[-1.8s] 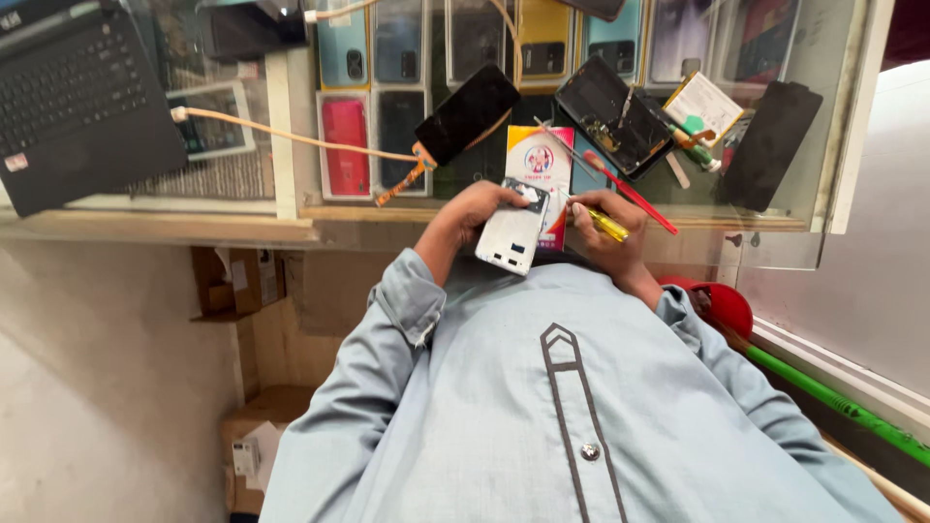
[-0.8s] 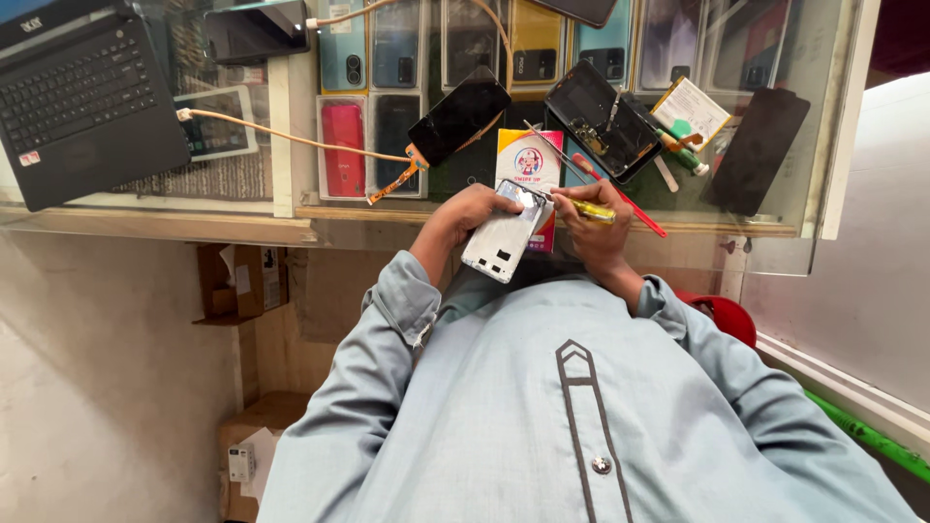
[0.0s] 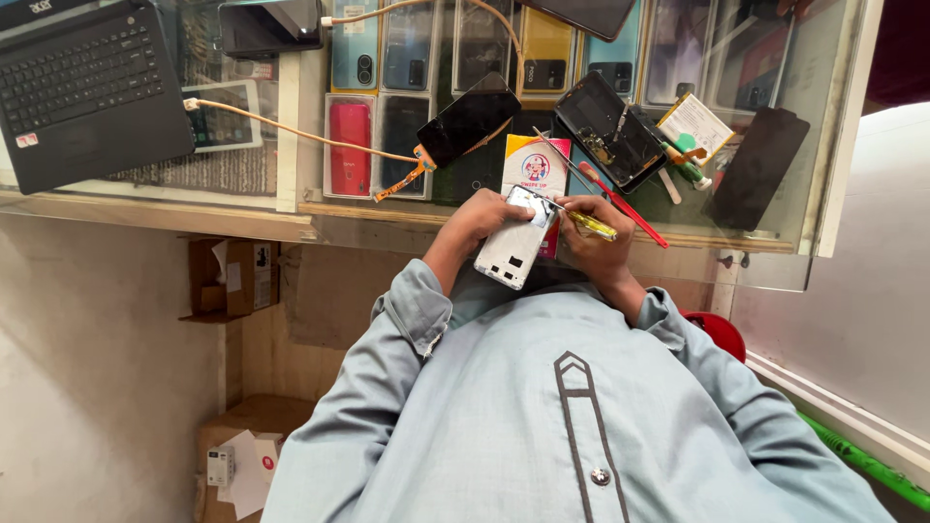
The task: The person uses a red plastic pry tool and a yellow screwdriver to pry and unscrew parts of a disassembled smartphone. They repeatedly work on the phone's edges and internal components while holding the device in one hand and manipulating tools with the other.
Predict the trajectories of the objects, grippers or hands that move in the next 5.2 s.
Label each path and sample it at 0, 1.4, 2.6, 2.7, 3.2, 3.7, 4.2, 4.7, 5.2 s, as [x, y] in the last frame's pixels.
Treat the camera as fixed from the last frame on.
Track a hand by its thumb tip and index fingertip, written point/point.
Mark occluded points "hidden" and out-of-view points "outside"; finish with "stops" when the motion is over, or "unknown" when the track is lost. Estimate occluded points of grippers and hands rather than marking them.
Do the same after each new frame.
yellow screwdriver: [584, 221] [577, 228] [564, 222] stops
right hand: [562, 211]/[569, 206] [554, 213]/[564, 214] [543, 208]/[554, 209] [542, 208]/[553, 208] [541, 207]/[551, 206] stops

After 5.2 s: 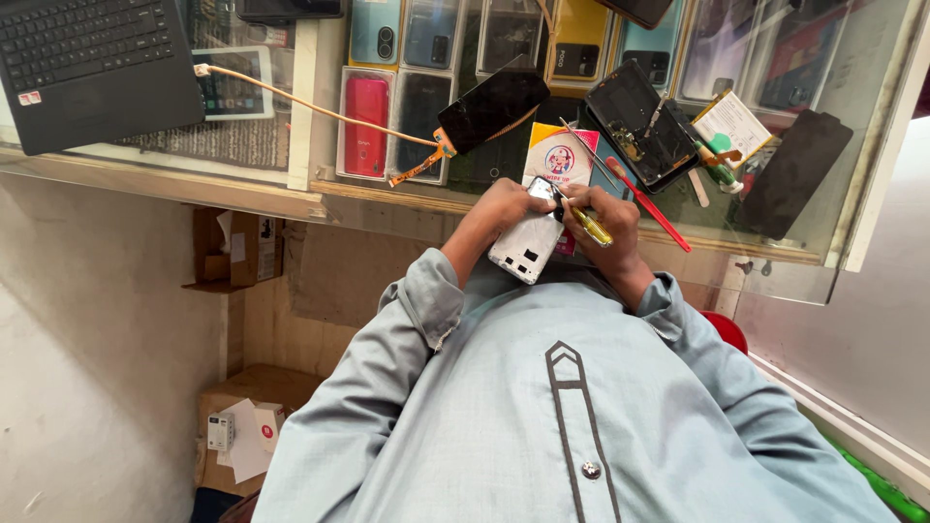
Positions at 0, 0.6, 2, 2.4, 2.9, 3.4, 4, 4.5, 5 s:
silver phone mid-frame: [527, 231] [528, 230] [534, 231] [525, 238] [545, 172] [509, 150] [518, 177] [511, 160] [507, 157]
yellow screwdriver: [584, 221] [585, 217] [609, 187] [583, 171] [630, 147] [586, 175] [600, 213] [662, 243] [559, 250]
left hand: [552, 205]/[546, 211] [552, 206]/[550, 208] [555, 207]/[551, 213] [554, 223]/[550, 224] [444, 119]/[528, 140] [554, 192]/[556, 186] [546, 221]/[539, 212] [539, 193]/[535, 200] [530, 192]/[519, 209]
right hand: [564, 201]/[574, 201] [560, 200]/[570, 200] [579, 171]/[586, 175] [576, 181]/[568, 175] [607, 162]/[607, 169] [573, 178]/[584, 191] [588, 214]/[590, 209] [648, 219]/[612, 221] [552, 228]/[559, 231]

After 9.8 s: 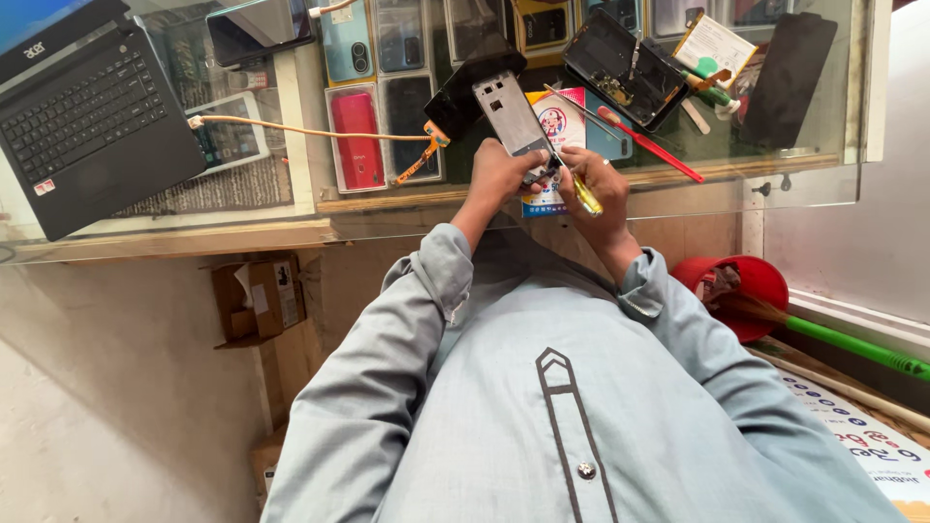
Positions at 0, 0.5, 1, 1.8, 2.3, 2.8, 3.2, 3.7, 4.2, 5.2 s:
yellow screwdriver: [580, 187] [592, 211] [576, 199] [578, 204] [569, 198] [569, 196] [565, 190] stops
right hand: [562, 168]/[568, 165] [573, 192]/[571, 183] [565, 188]/[576, 182] [561, 187]/[570, 181] [558, 183]/[569, 178] [555, 182]/[565, 176] [552, 174]/[561, 171] [553, 170]/[560, 164] [555, 172]/[563, 174] [555, 167]/[564, 167]

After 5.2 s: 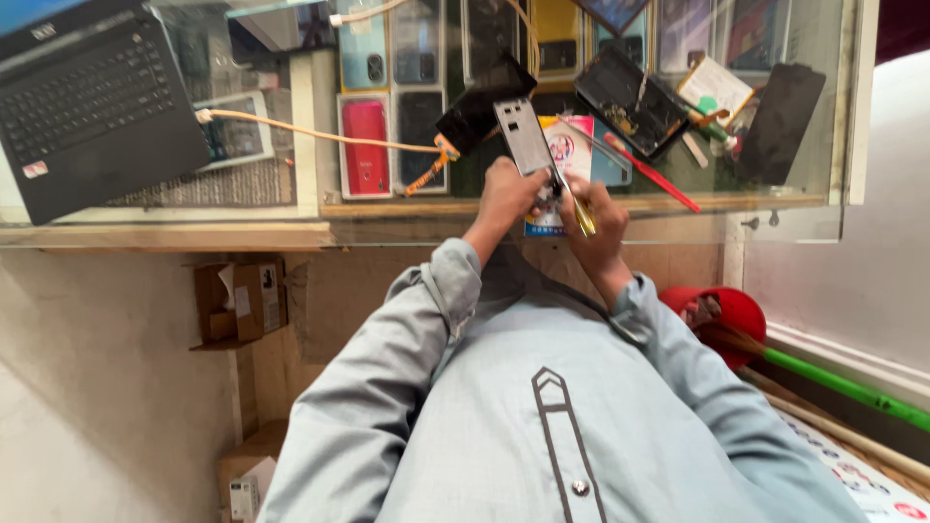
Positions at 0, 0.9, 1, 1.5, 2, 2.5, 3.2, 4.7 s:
yellow screwdriver: [578, 209] [576, 202] [577, 209] [574, 194] [579, 203] [573, 188] [572, 186] [571, 178]
right hand: [565, 189]/[574, 190] [561, 183]/[569, 178] [562, 183]/[570, 179] [560, 177]/[571, 178] [561, 179]/[571, 178] [557, 170]/[569, 171] [556, 169]/[564, 167] [553, 156]/[564, 159]

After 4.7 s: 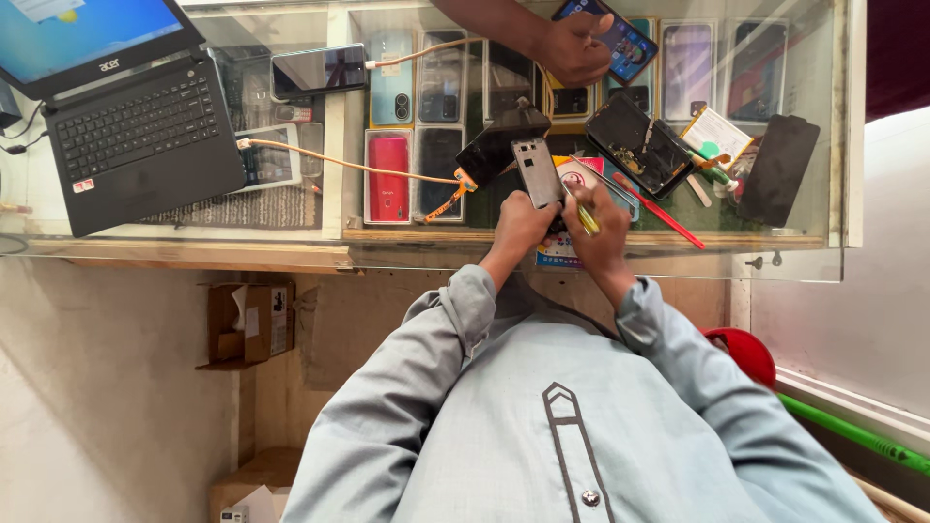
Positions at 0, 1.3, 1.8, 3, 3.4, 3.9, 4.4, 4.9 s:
silver phone mid-frame: [539, 182] [537, 181] [539, 181] [543, 185] [542, 186] [524, 154] [528, 145] [592, 137]
yellow screwdriver: [583, 212] [572, 192] [572, 187] [694, 203] [700, 196] [703, 205] stops
red plastic pry tool: [660, 212] [660, 212] [660, 212] [660, 212] [660, 212] [642, 194] [631, 175] [655, 193]
left hand: [558, 202]/[550, 214] [552, 205]/[548, 212] [555, 203]/[548, 216] [560, 201]/[547, 213] [560, 204]/[555, 211] [540, 182]/[534, 193] [547, 170]/[544, 173] [619, 153]/[620, 163]
right hand: [567, 192]/[577, 195] [559, 167]/[570, 170] [560, 165]/[570, 169] [682, 196]/[692, 200] [699, 195]/[723, 179] [645, 203]/[654, 199] [634, 181]/[632, 181] [651, 185]/[661, 198]

